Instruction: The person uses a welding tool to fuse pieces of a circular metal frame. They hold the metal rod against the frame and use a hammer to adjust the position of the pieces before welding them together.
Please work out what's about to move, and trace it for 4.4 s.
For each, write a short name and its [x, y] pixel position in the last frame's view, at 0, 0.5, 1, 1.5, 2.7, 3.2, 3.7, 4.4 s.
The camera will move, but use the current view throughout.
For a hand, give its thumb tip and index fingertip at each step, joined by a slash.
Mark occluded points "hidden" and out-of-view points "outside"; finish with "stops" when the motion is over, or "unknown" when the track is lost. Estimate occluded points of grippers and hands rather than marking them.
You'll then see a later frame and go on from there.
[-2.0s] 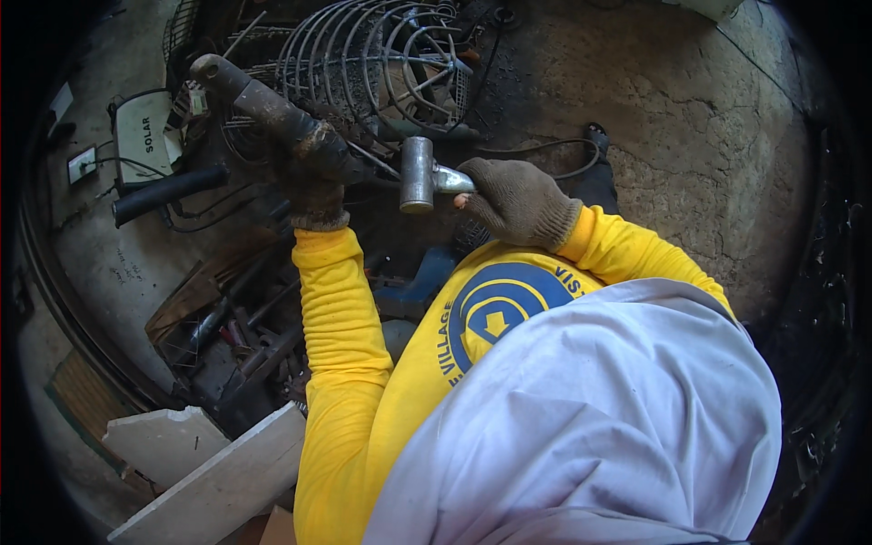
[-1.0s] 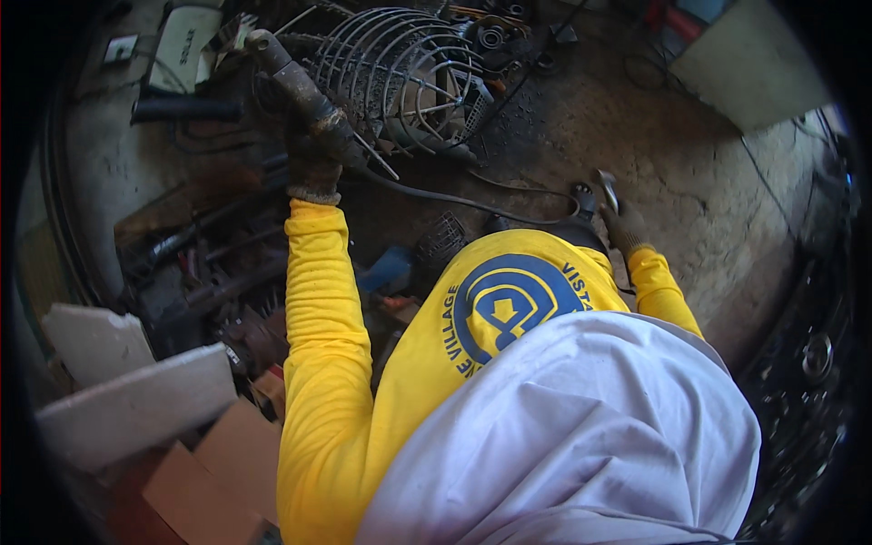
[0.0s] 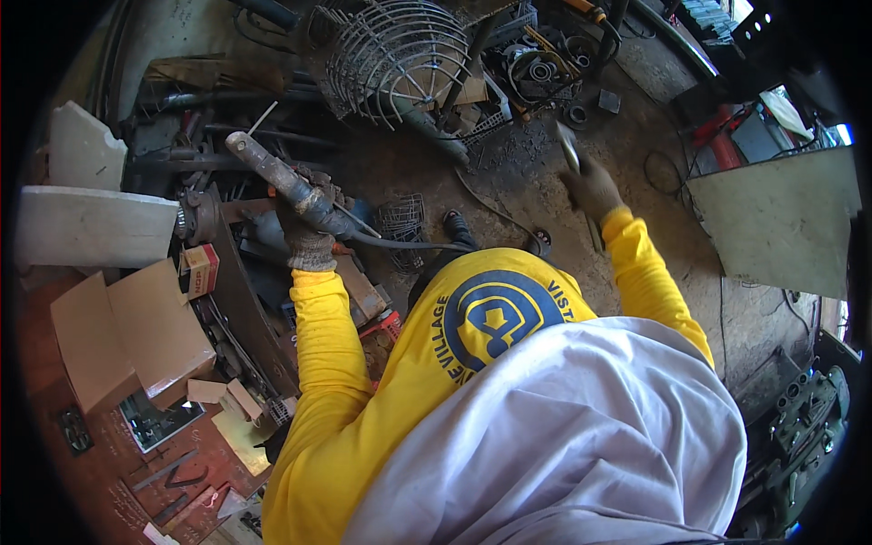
steel hammer: [574, 163] [543, 110] [518, 115] [531, 121] [545, 117] [554, 105] [548, 154] [507, 13]
welding electrode holder: [287, 184] [288, 190] [316, 55] [326, 68] [330, 71] [334, 64] [329, 66] [265, 209]
thin metal rod: [354, 219] [357, 224] [365, 113] [381, 124] [385, 131] [388, 124] [383, 127] [348, 217]
left hand: [292, 179]/[311, 176] [285, 183]/[307, 181] [348, 72]/[333, 63] [336, 82]/[332, 68] [300, 79]/[319, 62] [303, 77]/[325, 60] [295, 81]/[316, 63] [264, 202]/[281, 183]
right hand: [562, 172]/[568, 166] [536, 125]/[532, 122] [517, 123]/[518, 121] [529, 125]/[527, 125] [534, 119]/[531, 127] [544, 107]/[538, 119] [543, 158]/[541, 171] [520, 28]/[515, 6]

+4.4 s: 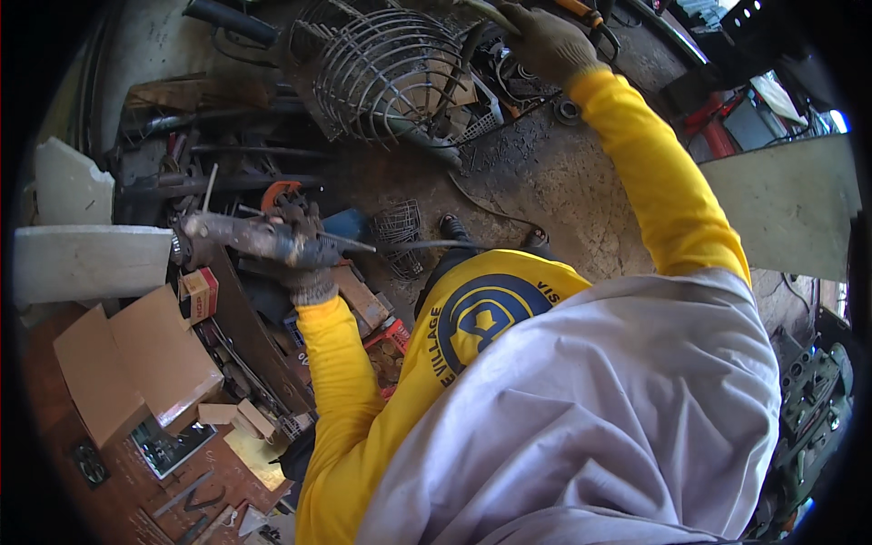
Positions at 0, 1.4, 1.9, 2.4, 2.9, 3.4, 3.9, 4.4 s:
welding electrode holder: [259, 240] [383, 191] [363, 220] [350, 231] [348, 224] [347, 220] [349, 216] [350, 202]
thin metal rod: [345, 241] [447, 231] [412, 187] [442, 184] [474, 175] [487, 178] [497, 174] [448, 136]
left hand: [257, 232]/[272, 212] [416, 201]/[397, 185] [404, 225]/[385, 213] [352, 236]/[365, 224] [357, 222]/[364, 218] [367, 220]/[362, 215] [363, 219]/[365, 214] [367, 205]/[367, 194]
right hand: [509, 32]/[502, 8] [454, 247]/[448, 246] [469, 220]/[461, 224] [488, 229]/[474, 228] [506, 233]/[492, 215] [520, 222]/[505, 214] [532, 211]/[524, 211] [496, 171]/[491, 146]

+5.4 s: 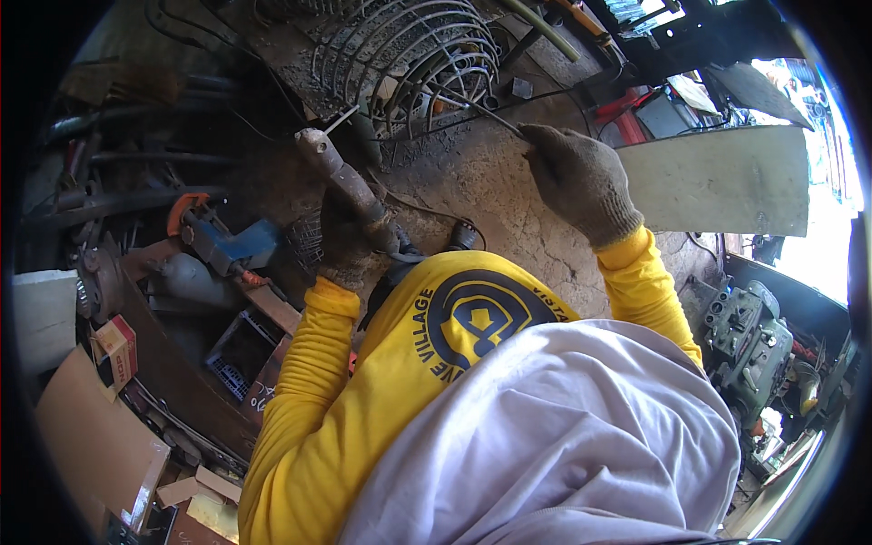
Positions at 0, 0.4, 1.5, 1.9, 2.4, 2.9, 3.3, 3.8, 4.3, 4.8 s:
welding electrode holder: [347, 184] [355, 185] [368, 198] [364, 195] [376, 189] [352, 201] [313, 216] [329, 227] [354, 191] [370, 165]
thin metal rod: [480, 108] [468, 109] [463, 103] [461, 103] [461, 105] [465, 100] [459, 108] [450, 117] [460, 107] [464, 107]
left hand: [384, 214]/[365, 187] [376, 198]/[369, 179] [411, 227]/[379, 191] [399, 219]/[379, 196] [408, 217]/[382, 189] [373, 228]/[366, 214] [345, 221]/[338, 206] [372, 227]/[354, 219] [384, 210]/[369, 198] [393, 206]/[374, 183]
right hand: [530, 151]/[519, 123] [514, 146]/[506, 122] [509, 144]/[501, 120] [511, 143]/[499, 118] [507, 140]/[496, 114] [513, 137]/[504, 116] [495, 151]/[489, 120] [496, 163]/[484, 129] [509, 147]/[498, 119] [510, 146]/[499, 119]

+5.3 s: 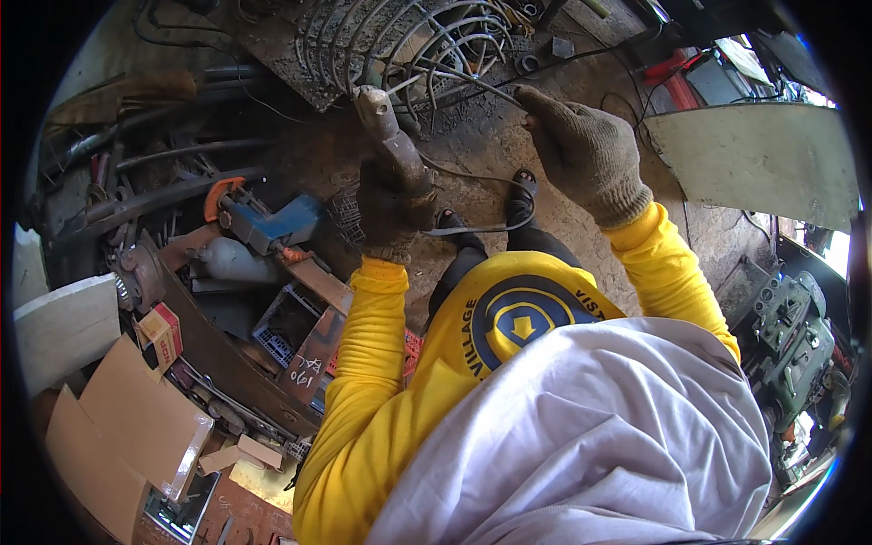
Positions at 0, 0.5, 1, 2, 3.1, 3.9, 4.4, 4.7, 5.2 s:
welding electrode holder: [392, 143] [395, 138] [394, 137] [391, 134] [412, 159] [392, 134] [399, 133] [404, 132] [409, 129]
left hand: [406, 179]/[396, 177] [422, 178]/[398, 158] [413, 166]/[401, 144] [419, 169]/[406, 149] [417, 182]/[398, 161] [369, 161]/[367, 153] [421, 169]/[391, 151] [434, 167]/[398, 153] [415, 158]/[404, 148]

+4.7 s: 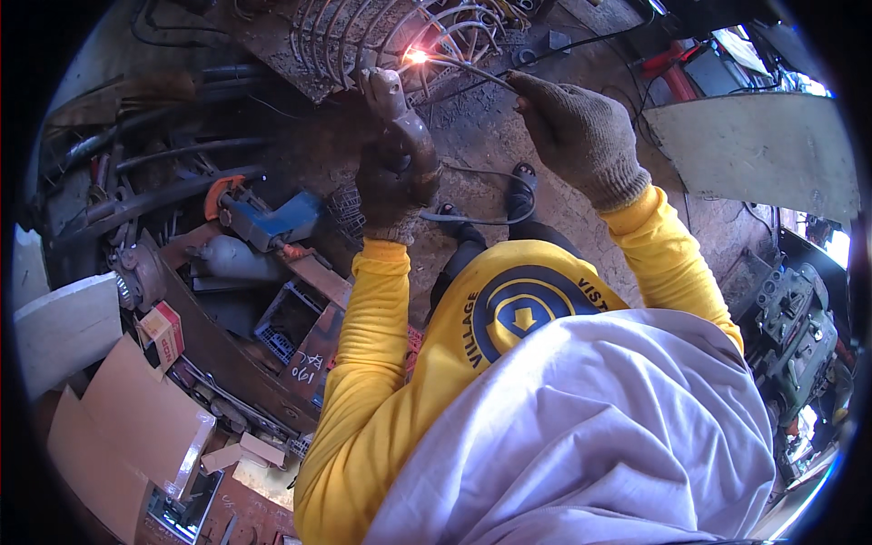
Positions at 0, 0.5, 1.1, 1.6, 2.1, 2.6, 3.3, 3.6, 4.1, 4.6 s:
steel hammer: hidden hidden outside outside outside outside outside outside [505, 148] [457, 147]
welding electrode holder: [403, 124] [409, 121] [367, 158] [342, 188] [355, 177] [337, 258] [342, 253] [332, 257] [280, 193] [268, 182]
thin metal rod: [471, 69] [474, 68] [470, 68] [475, 63] [430, 178] [426, 222] [444, 216] [428, 223] [370, 199] [354, 199]
left hand: [435, 158]/[398, 145] [415, 150]/[404, 140] [404, 183]/[374, 170] [379, 200]/[353, 189] [420, 194]/[394, 166] [393, 226]/[356, 224] [403, 229]/[374, 224] [390, 229]/[359, 229] [334, 187]/[312, 179] [315, 183]/[302, 173]
right hand: [525, 104]/[512, 79] [527, 105]/[515, 78] [525, 102]/[513, 77] [532, 95]/[525, 73] [469, 204]/[454, 181] [570, 74]/[559, 60] outside outside [493, 165]/[500, 142] [453, 168]/[464, 153]

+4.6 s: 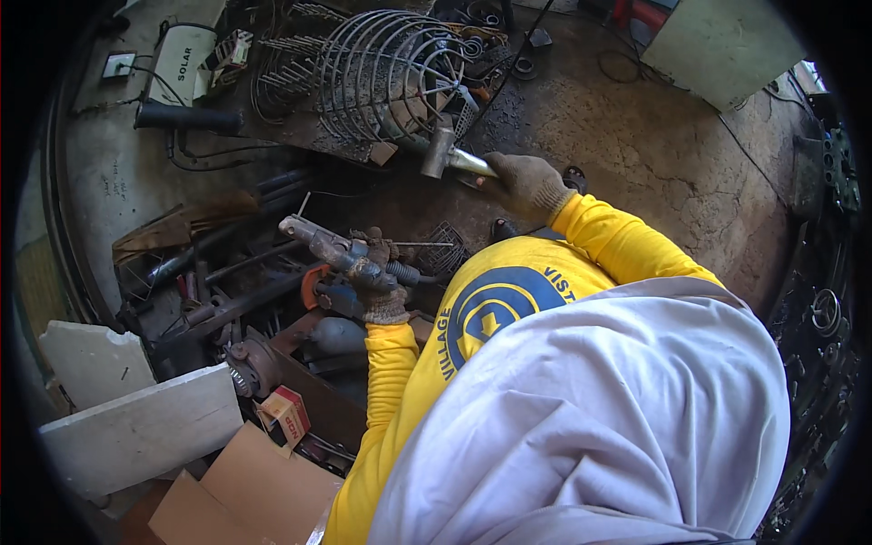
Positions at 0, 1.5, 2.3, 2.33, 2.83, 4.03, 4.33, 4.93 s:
steel hammer: [471, 163] [558, 163] outside outside outside stops
welding electrode holder: [338, 252] [345, 236] [369, 298] [368, 292] [386, 145] [390, 192] [387, 225] [459, 200]
thin metal rod: [416, 244] [430, 219] [452, 257] [452, 253] [487, 154] hidden hidden hidden
left hand: [377, 241]/[364, 237] [359, 243]/[369, 217] [400, 259]/[383, 265] [397, 261]/[380, 266] [453, 117]/[438, 113] [442, 166]/[412, 162] [437, 187]/[409, 194] [495, 152]/[469, 162]
right hand: [482, 184]/[487, 169] [571, 183]/[563, 168] outside outside [547, 99]/[538, 80] outside outside outside

